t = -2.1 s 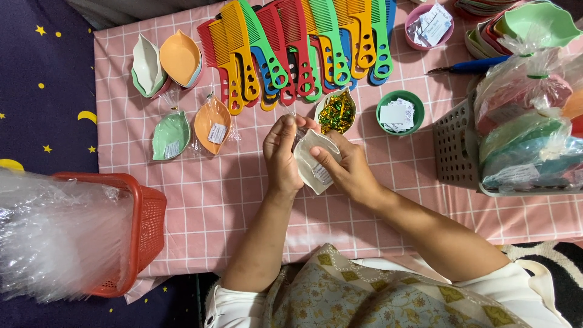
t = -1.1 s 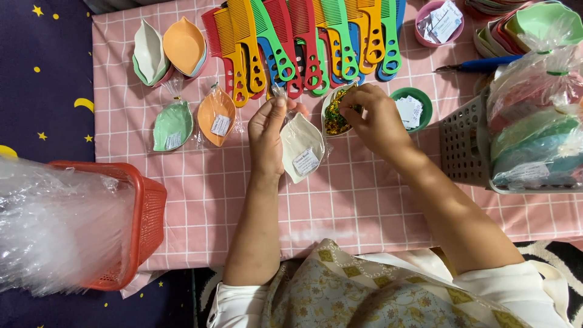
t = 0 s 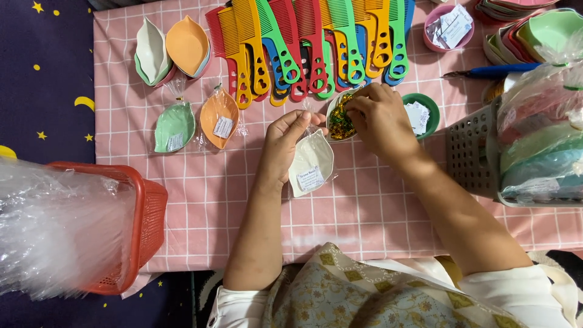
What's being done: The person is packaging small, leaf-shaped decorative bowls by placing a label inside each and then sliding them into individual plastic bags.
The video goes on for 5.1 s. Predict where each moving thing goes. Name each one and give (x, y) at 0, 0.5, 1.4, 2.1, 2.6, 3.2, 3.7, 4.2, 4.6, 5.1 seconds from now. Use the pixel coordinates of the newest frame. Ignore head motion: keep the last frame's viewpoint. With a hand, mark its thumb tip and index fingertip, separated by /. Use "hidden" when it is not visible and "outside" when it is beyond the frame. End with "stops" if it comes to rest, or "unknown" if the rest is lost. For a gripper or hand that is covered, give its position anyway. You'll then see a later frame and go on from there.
left hand: (310, 112)/(319, 123) (308, 112)/(319, 122) (318, 116)/(327, 126) (317, 116)/(327, 126) (322, 121)/(330, 130) (316, 118)/(326, 128) (305, 114)/(314, 123) (303, 113)/(312, 123) (305, 113)/(314, 123) (310, 115)/(318, 125)
right hand: (349, 111)/(348, 108) (350, 113)/(351, 111) (357, 111)/(354, 106) (371, 102)/(362, 100) (358, 119)/(348, 120) (366, 128)/(362, 123) (350, 134)/(345, 128) (344, 134)/(344, 128) (344, 136)/(345, 129) (351, 128)/(351, 123)

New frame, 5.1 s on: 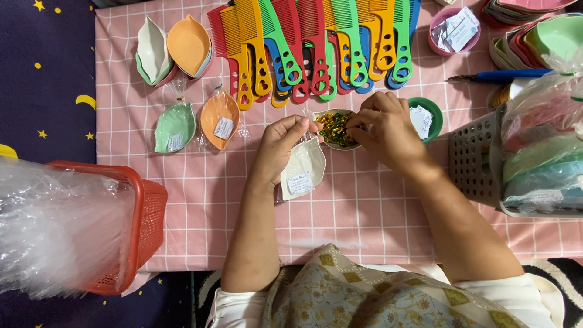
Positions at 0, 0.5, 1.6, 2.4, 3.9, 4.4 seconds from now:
bagged white leaf bowl with label: (302, 169) (303, 170) (303, 170) (307, 171) (326, 169) (324, 170)
left hand: (310, 120)/(319, 130) (311, 121)/(320, 130) (310, 120)/(319, 130) (318, 123)/(326, 132) (329, 124)/(341, 134) (337, 136)/(345, 139)
right hand: (352, 132)/(353, 127) (349, 139)/(352, 133) (344, 142)/(348, 136) (348, 124)/(345, 117) (340, 124)/(345, 123) (345, 127)/(347, 135)

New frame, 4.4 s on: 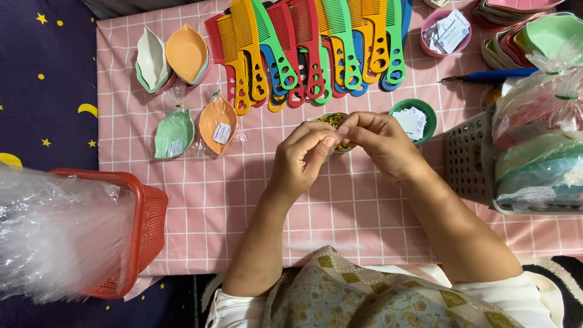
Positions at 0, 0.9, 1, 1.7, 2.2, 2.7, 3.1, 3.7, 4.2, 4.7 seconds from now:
bagged white leaf bowl with label: (318, 173) (315, 175) (329, 172) (345, 167) (334, 176) (336, 164) (331, 157) (344, 166) (348, 176) (357, 176)
left hand: (330, 138)/(338, 142) (320, 135)/(329, 145) (327, 136)/(333, 149) (331, 144)/(337, 134) (328, 148)/(337, 141) (341, 149)/(335, 137) (335, 143)/(334, 138) (338, 143)/(346, 143) (336, 135)/(336, 132) (328, 134)/(336, 130)
right hand: (338, 129)/(340, 138) (357, 128)/(362, 129) (346, 142)/(349, 141) (334, 145)/(337, 143) (341, 146)/(341, 146) (341, 148)/(344, 146) (340, 147)/(339, 147) (355, 143)/(350, 148) (343, 148)/(338, 141) (344, 144)/(343, 142)

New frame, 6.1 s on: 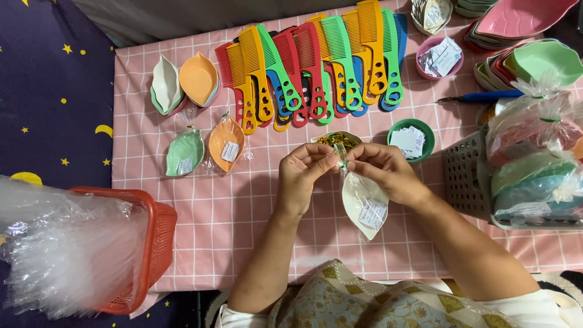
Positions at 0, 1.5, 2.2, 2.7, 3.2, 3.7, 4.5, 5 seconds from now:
bagged white leaf bowl with label: (364, 203) (352, 200) (364, 169) (215, 194) (211, 200) (214, 207) stops
green twist tie: (343, 164) (338, 170) (376, 132) (212, 161) (210, 174) stops
left hand: (336, 154)/(332, 149) (327, 154)/(316, 152) (348, 168)/(348, 153) (194, 200)/(193, 187) (200, 206)/(190, 193) (129, 283)/(80, 292) (89, 287)/(89, 287) (294, 219)/(300, 216)
right hand: (345, 164)/(343, 167) (344, 168)/(340, 167) (386, 139)/(385, 132) (388, 135)/(386, 119) (380, 137)/(375, 128) (376, 139)/(371, 133) (373, 137)/(370, 133) (398, 134)/(379, 128)

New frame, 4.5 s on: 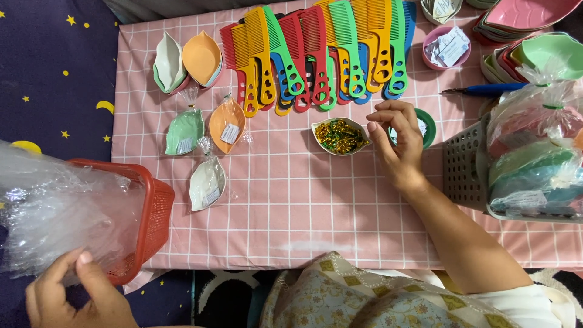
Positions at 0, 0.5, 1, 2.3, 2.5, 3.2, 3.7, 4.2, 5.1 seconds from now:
clear plastic bag: hidden (316, 187) (354, 185) (363, 187) (364, 189) (351, 184) (326, 197) (322, 201) (301, 199)
white leaf bowl: (169, 60) (169, 60) (169, 60) (203, 33) (273, 97) (277, 124) (277, 124) (277, 124) (341, 108)
stack of green and pastel leaf bowls: (170, 76) (170, 76) (170, 76) (213, 58) (276, 111) (273, 131) stops
left hand: (82, 254)/(82, 254) (287, 198)/(294, 195) (296, 155)/(298, 144) (185, 49)/(192, 51) (252, 97)/(253, 89) (301, 134)/(297, 125) (300, 166)/(307, 165) (296, 172)/(301, 170) (306, 168)/(307, 160)
right hand: (372, 122)/(370, 118) (396, 119)/(378, 113) (358, 166)/(348, 146) (361, 160)/(348, 151) (360, 163)/(358, 162) (363, 154)/(354, 147) (348, 145)/(347, 138) (304, 111)/(308, 104) (373, 83)/(370, 79)

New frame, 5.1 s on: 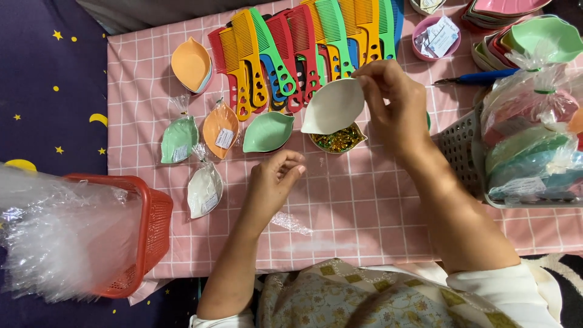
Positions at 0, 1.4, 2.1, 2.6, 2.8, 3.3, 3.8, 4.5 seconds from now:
clear plastic bag: (301, 200) (297, 193) (315, 195) (323, 190) (324, 185) stops
white leaf bowl: (333, 107) (350, 125) (334, 145) (334, 160) (333, 158) (329, 154) (326, 154) (332, 155)
left hand: (303, 168)/(304, 161) (298, 155)/(306, 157) (318, 180)/(304, 135) (324, 174)/(316, 139) (327, 172)/(327, 157) (322, 168)/(322, 158) (319, 167)/(321, 157) (326, 167)/(327, 155)
right hand: (364, 79)/(361, 76) (373, 95)/(368, 94) (352, 114)/(348, 110) (349, 126)/(347, 124) (351, 123)/(346, 122) (398, 132)/(399, 119) (400, 114)/(395, 109) (371, 124)/(370, 111)

